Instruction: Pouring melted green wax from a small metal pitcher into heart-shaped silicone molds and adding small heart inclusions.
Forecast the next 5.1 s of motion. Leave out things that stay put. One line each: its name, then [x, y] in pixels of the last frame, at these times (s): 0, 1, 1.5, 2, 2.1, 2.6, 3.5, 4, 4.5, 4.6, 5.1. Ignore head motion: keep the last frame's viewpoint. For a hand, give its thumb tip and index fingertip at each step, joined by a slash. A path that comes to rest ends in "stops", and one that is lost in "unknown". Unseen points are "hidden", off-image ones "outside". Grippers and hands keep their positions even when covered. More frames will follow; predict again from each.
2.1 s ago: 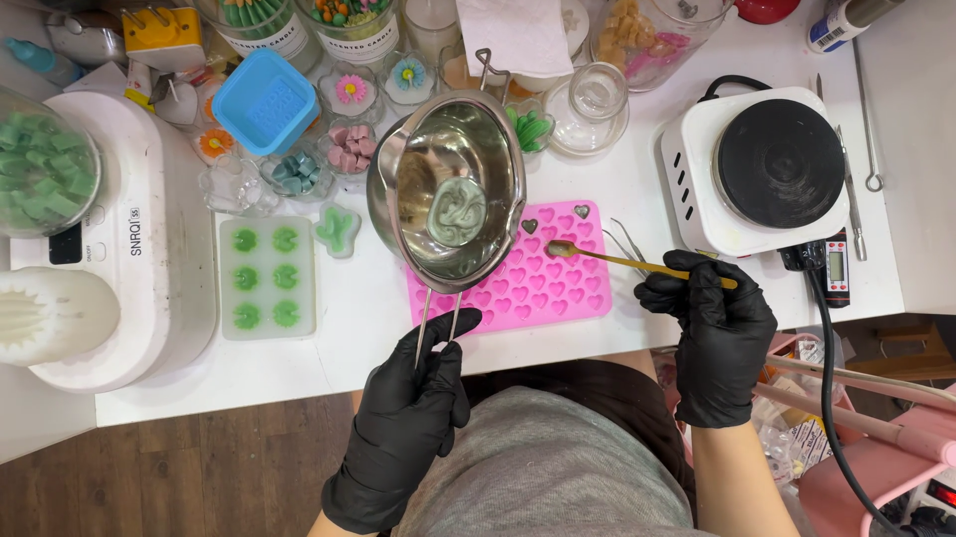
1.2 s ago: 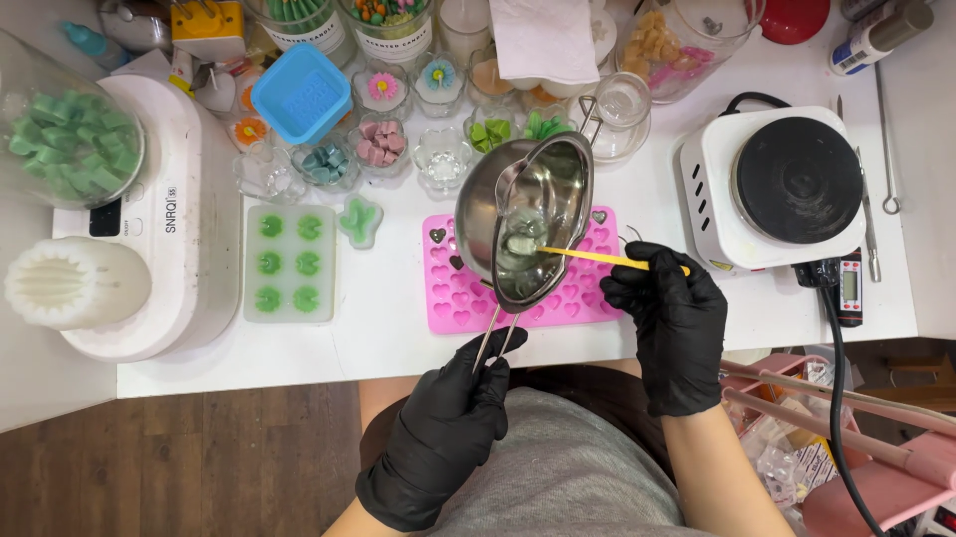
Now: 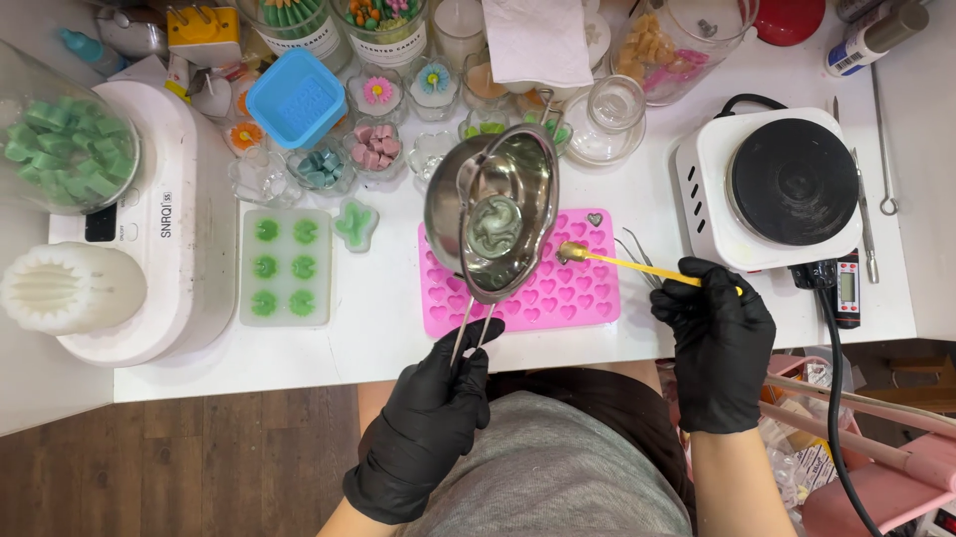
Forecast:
stainless steel melting pitcher: [493, 212] [505, 212] [489, 204] [507, 213] [515, 216] [540, 222] [511, 206] [536, 213] [574, 229] [572, 229] [531, 208]
long gold spoon: [647, 270] [645, 269] [653, 272] [641, 253] [629, 252] [616, 256] [681, 283] [688, 281] [647, 270] [645, 269] [681, 281]
left hand: [482, 370]/[500, 321] [481, 386]/[501, 321] [478, 358]/[493, 317] [487, 371]/[506, 327] [487, 389]/[512, 329] [507, 390]/[522, 333] [491, 359]/[509, 319] [511, 366]/[529, 325] [525, 395]/[545, 337] [522, 400]/[544, 337] [508, 361]/[522, 319]
right hand: [721, 278]/[692, 268] [720, 275]/[689, 265] [724, 285]/[701, 271] [718, 262]/[688, 250] [698, 260]/[673, 248] [684, 261]/[655, 253] [753, 299]/[727, 287] [761, 293]/[734, 282] [710, 282]/[688, 267] [712, 279]/[685, 267] [754, 295]/[727, 284]

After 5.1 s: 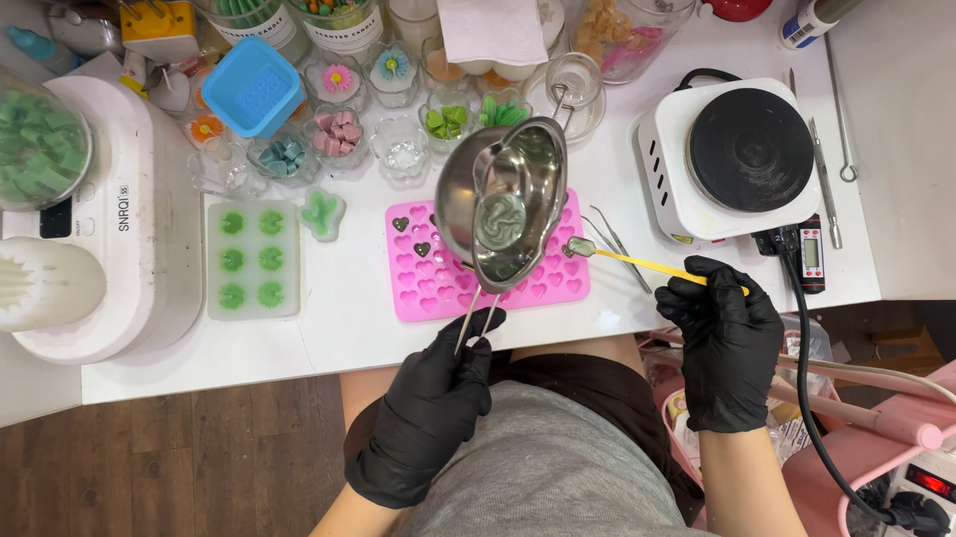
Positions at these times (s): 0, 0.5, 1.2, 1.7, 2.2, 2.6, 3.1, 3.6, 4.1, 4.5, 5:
stainless steel melting pitcher: [502, 201] [496, 198] [517, 211] [514, 211] [482, 193] [495, 193] [505, 199] [543, 229] [513, 206] [493, 189] [495, 199]
long gold spoon: [656, 267] [665, 273] [615, 245] [597, 246] [636, 270] [642, 278] [650, 277] [619, 260] [635, 266] [644, 280] [641, 285]
left hand: [487, 355]/[500, 313] [484, 353]/[497, 311] [486, 391]/[502, 322] [483, 392]/[500, 323] [469, 355]/[486, 305] [479, 356]/[494, 309] [481, 383]/[496, 314] [498, 392]/[514, 330] [482, 394]/[501, 320] [481, 344]/[491, 303] [482, 353]/[496, 314]
right hand: [725, 276]/[699, 267] [729, 288]/[711, 273] [682, 255]/[660, 243] [666, 246]/[636, 240] [706, 273]/[678, 265] [708, 286]/[684, 275] [719, 283]/[696, 272] [675, 265]/[654, 255] [702, 271]/[677, 261] [710, 288]/[687, 275] [697, 299]/[685, 282]

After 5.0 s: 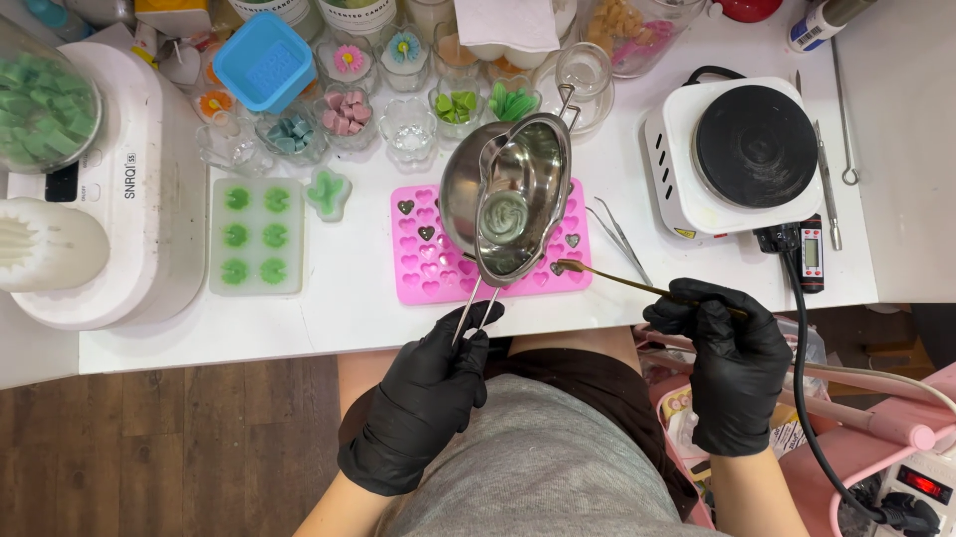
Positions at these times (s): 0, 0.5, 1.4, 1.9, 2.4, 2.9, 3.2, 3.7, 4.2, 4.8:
stainless steel melting pitcher: [505, 195] [527, 209] [472, 200] [425, 182] [428, 182] [471, 207] [488, 213] [469, 211] [434, 195] [455, 207]
long gold spoon: [647, 288] [629, 244] [611, 254] [609, 278] [602, 279] [581, 237] [575, 245] [581, 256] [603, 275] [589, 258]
left hand: [486, 349]/[501, 310] [486, 384]/[502, 317] [452, 374]/[469, 318] [424, 345]/[440, 303] [426, 344]/[441, 305] [448, 382]/[460, 318] [452, 384]/[463, 319] [438, 388]/[457, 317] [427, 354]/[440, 311] [433, 376]/[449, 318]
right hand: [702, 304]/[691, 287] [696, 262]/[679, 245] [683, 252]/[654, 245] [672, 275]/[650, 271] [659, 288]/[645, 275] [645, 251]/[628, 235] [633, 249]/[613, 237] [649, 257]/[624, 248] [668, 283]/[650, 272] [655, 262]/[631, 253]

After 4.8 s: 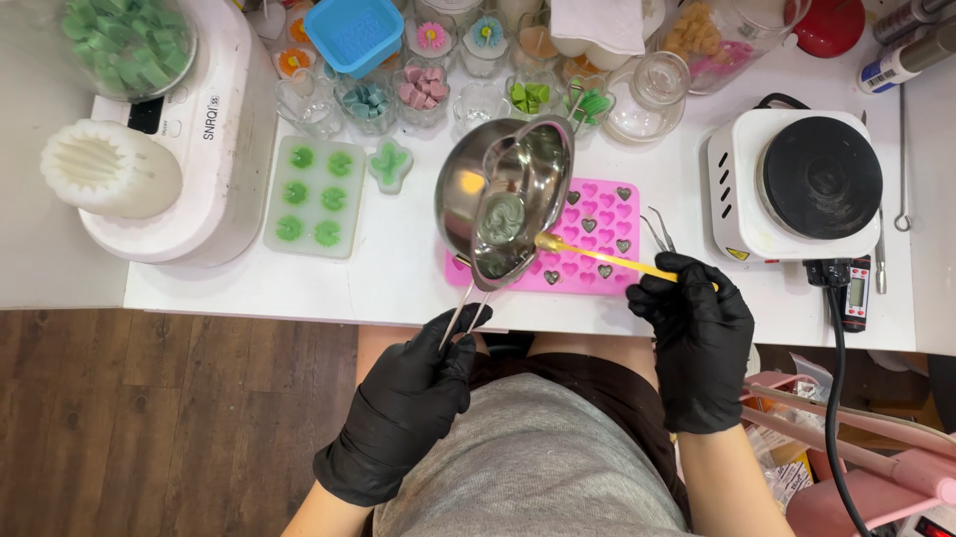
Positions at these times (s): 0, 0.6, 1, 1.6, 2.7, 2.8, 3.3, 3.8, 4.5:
stainless steel melting pitcher: [503, 198] [526, 210] [490, 195] [463, 177] [535, 204] [534, 205] [487, 189] [477, 186] [523, 197]
long gold spoon: [626, 264] [593, 247] [622, 248] [637, 258] [609, 243] [603, 243] [633, 252] [644, 264] [608, 228]
left hand: [465, 364]/[485, 308] [480, 367]/[494, 312] [463, 355]/[478, 308] [445, 338]/[458, 296] [482, 368]/[492, 308] [482, 369]/[494, 308] [458, 366]/[475, 296] [459, 343]/[469, 299] [475, 369]/[490, 304]
right hand: [695, 274]/[669, 264] [662, 253]/[636, 243] [694, 258]/[664, 245] [702, 273]/[684, 260] [671, 252]/[651, 240] [670, 252]/[647, 239] [708, 262]/[677, 249] [704, 279]/[692, 264] [668, 239]/[651, 223]

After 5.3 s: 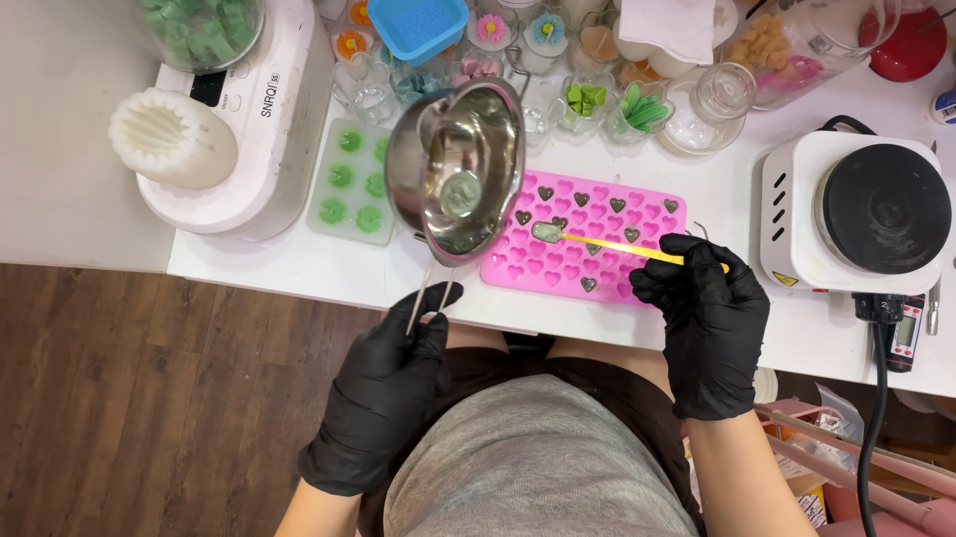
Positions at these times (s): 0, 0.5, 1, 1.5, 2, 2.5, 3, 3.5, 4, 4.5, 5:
stainless steel melting pitcher: [456, 169] [452, 168] [461, 171] [518, 192] [520, 194] [467, 169] [474, 174] [493, 184] [491, 187] [416, 166] [431, 167]
long gold spoon: [627, 249] [621, 259] [623, 256] [607, 225] [603, 236] [625, 252] [627, 256] [594, 216] [571, 222] [585, 241] [590, 254]
left hand: [447, 326]/[459, 290] [441, 324]/[454, 290] [450, 328]/[461, 291] [470, 365]/[485, 300] [474, 359]/[487, 298] [443, 350]/[456, 286] [446, 352]/[460, 287] [455, 361]/[467, 293] [454, 355]/[462, 293] [413, 332]/[420, 286] [420, 329]/[429, 284]
right hand: [707, 259]/[685, 244] [690, 269]/[671, 255] [693, 263]/[672, 250] [672, 242]/[658, 221] [675, 242]/[652, 228] [698, 262]/[677, 248] [689, 269]/[680, 253] [657, 234]/[645, 216] [639, 223]/[613, 215] [658, 245]/[638, 231] [654, 261]/[638, 246]

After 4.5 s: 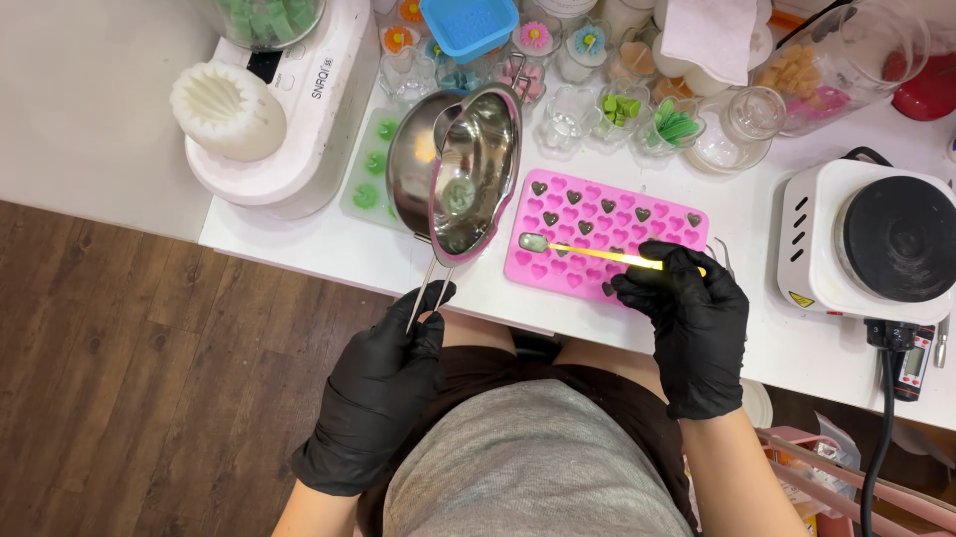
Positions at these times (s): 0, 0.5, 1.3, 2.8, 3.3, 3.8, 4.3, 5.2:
stainless steel melting pitcher: [454, 172] [469, 174] [505, 190] [482, 180] [514, 191] [537, 197] [520, 176] [494, 140]
long gold spoon: [609, 257] [613, 269] [596, 218] [621, 270] [620, 223] [607, 239] [648, 223] [697, 271]
left hand: [439, 335]/[448, 290] [447, 332]/[458, 289] [462, 355]/[471, 297] [447, 335]/[460, 289] [465, 355]/[477, 294] [482, 360]/[488, 304] [490, 337]/[507, 297] [485, 308]/[498, 277]
right hand: [682, 265]/[662, 251] [677, 280]/[661, 265] [660, 238]/[643, 220] [682, 277]/[663, 266] [690, 241]/[670, 223] [669, 239]/[647, 233] [724, 226]/[697, 217] [778, 283]/[748, 272]

